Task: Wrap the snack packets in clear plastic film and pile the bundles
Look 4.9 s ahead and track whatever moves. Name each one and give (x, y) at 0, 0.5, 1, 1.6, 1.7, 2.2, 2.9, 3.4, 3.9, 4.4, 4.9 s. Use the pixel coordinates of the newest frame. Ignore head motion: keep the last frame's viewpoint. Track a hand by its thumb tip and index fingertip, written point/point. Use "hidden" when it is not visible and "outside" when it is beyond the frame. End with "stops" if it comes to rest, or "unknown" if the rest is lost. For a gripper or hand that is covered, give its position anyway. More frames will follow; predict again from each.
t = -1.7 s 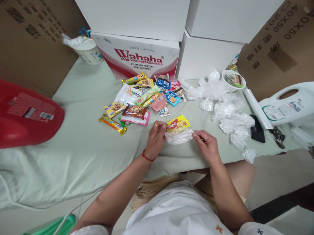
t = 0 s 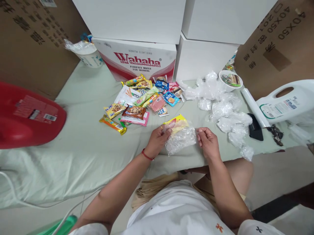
clear plastic film sheet: (181, 140) (176, 131) (176, 130) (186, 136) (187, 137) (187, 141) (192, 150) (182, 145) (194, 145) (192, 154) (195, 158)
left hand: (174, 129)/(169, 135) (168, 124)/(163, 128) (171, 128)/(164, 129) (177, 133)/(176, 141) (174, 131)/(173, 139) (172, 133)/(164, 140) (181, 164)/(178, 157) (191, 153)/(190, 157) (197, 150)/(194, 152) (196, 145)/(190, 145) (198, 144)/(195, 146)
right hand: (199, 129)/(198, 133) (191, 137)/(190, 137) (188, 132)/(186, 136) (196, 135)/(198, 140) (202, 132)/(202, 136) (207, 135)/(204, 133) (199, 132)/(200, 135) (206, 127)/(205, 130) (204, 147)/(201, 146) (200, 146)/(199, 147) (205, 145)/(203, 142)

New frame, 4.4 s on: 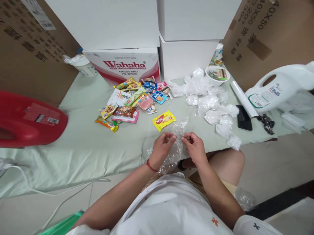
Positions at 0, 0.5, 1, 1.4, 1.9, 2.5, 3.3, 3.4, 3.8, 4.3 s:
clear plastic film sheet: (175, 145) (176, 148) (173, 148) (173, 144) (167, 145) (182, 151) (167, 140) (168, 139) (170, 142) (165, 140)
left hand: (176, 135)/(174, 137) (177, 134)/(176, 137) (174, 133)/(174, 137) (168, 129)/(167, 133) (155, 127)/(155, 131) (160, 146)/(155, 151) (144, 136)/(147, 149) (146, 138)/(152, 157) (162, 143)/(159, 154) (138, 151)/(134, 164)
right hand: (181, 137)/(183, 138) (185, 135)/(185, 134) (182, 132)/(182, 136) (196, 127)/(190, 132) (182, 133)/(184, 136) (194, 131)/(196, 132) (181, 140)/(185, 146) (178, 140)/(182, 147) (181, 140)/(183, 148) (196, 137)/(199, 143)

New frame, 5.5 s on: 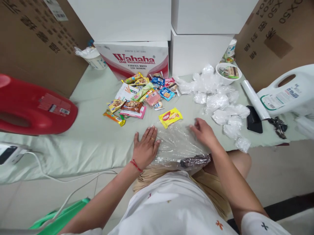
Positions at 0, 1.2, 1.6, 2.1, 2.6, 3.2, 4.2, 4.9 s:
clear plastic film sheet: (179, 147) (163, 141) (161, 142) (160, 145) (160, 145) (163, 144) stops
yellow Nabati wafer packet: (171, 117) (182, 106) (150, 137) (150, 138) (150, 138) (150, 138) hidden hidden
pink Nabati wafer packet: (134, 114) (134, 114) (134, 114) (134, 114) (132, 106) (164, 133) (157, 141) (163, 140)
brown snack packet: (132, 106) (132, 106) (132, 106) (132, 106) (135, 95) (138, 103) stops
left hand: (158, 140)/(159, 129) (141, 140)/(143, 128) (142, 141)/(143, 128) (142, 141)/(142, 129) (141, 142)/(141, 129) (141, 141)/(143, 129) (142, 141)/(143, 129) (137, 171)/(143, 169)
right hand: (192, 126)/(194, 123) (187, 113)/(188, 103) (164, 144)/(158, 129) (152, 101)/(148, 95) (135, 112)/(134, 107) (163, 126)/(161, 126) (154, 151)/(153, 132) (188, 159)/(181, 159)

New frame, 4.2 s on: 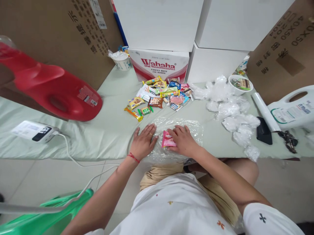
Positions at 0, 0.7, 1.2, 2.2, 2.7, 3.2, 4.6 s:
clear plastic film sheet: (176, 144) (176, 143) (175, 143) (176, 137) (176, 136) (177, 135) (183, 138)
pink Nabati wafer packet: (170, 139) (175, 139) (175, 139) (175, 139) (175, 139) (175, 139) (178, 140)
left hand: (157, 137)/(158, 126) (149, 165)/(156, 163) (146, 157)/(151, 153) (149, 141)/(149, 141) (152, 131)/(152, 133) (155, 128)/(155, 131) (177, 130)/(177, 132)
right hand: (168, 148)/(168, 130) (198, 160)/(191, 159) (193, 165)/(188, 165) (196, 147)/(194, 147) (190, 147)/(197, 138) (205, 137)/(204, 139) (180, 121)/(180, 122)

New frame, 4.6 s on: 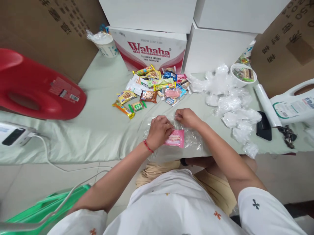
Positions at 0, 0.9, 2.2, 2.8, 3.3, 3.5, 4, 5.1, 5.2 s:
clear plastic film sheet: (179, 136) (169, 141) (163, 141) (167, 137) (170, 133) (170, 134) (171, 132) (244, 73) (249, 69)
yellow Nabati wafer packet: hidden hidden hidden hidden hidden hidden (172, 134) (244, 74) (249, 70)
pink Nabati wafer packet: (174, 138) (167, 140) (166, 140) (168, 136) (170, 132) (170, 133) (168, 127) (243, 71) (248, 67)
left hand: (173, 129)/(172, 130) (158, 146)/(164, 143) (150, 149)/(156, 144) (159, 134)/(157, 137) (176, 140)/(174, 132) (185, 148)/(176, 132) (169, 134)/(168, 129) (165, 139)/(168, 137) (165, 140)/(167, 137)
right hand: (176, 118)/(176, 118) (172, 146)/(166, 144) (162, 151)/(160, 141) (168, 146)/(162, 138) (174, 168)/(168, 149) (194, 154)/(188, 155) (210, 150)/(203, 148) unknown

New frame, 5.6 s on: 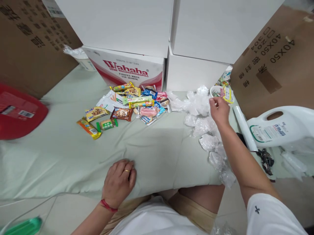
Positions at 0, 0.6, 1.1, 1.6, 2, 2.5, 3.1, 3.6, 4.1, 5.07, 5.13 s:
crumpled clear plastic film: (200, 106) (190, 131) (164, 139) (160, 143) (158, 140) (163, 140) (167, 143) (162, 148) (166, 150) (162, 141) (162, 141)
left hand: (132, 167)/(136, 164) (134, 169)/(136, 166) (158, 138)/(155, 142) (138, 127)/(143, 135) (151, 138)/(150, 143) (143, 132)/(143, 140) (143, 135)/(148, 138) (152, 146)/(151, 143) (154, 151)/(151, 147) (143, 136)/(141, 135) (143, 137)/(142, 135)
right hand: (210, 100)/(210, 101) (195, 133)/(197, 138) (166, 144)/(165, 147) (175, 141)/(176, 145) (175, 133)/(176, 134) (181, 138)/(185, 141) (188, 147)/(188, 144) (167, 148)/(170, 142) (174, 153)/(173, 151) (166, 154)/(172, 146) (153, 158)/(161, 148)

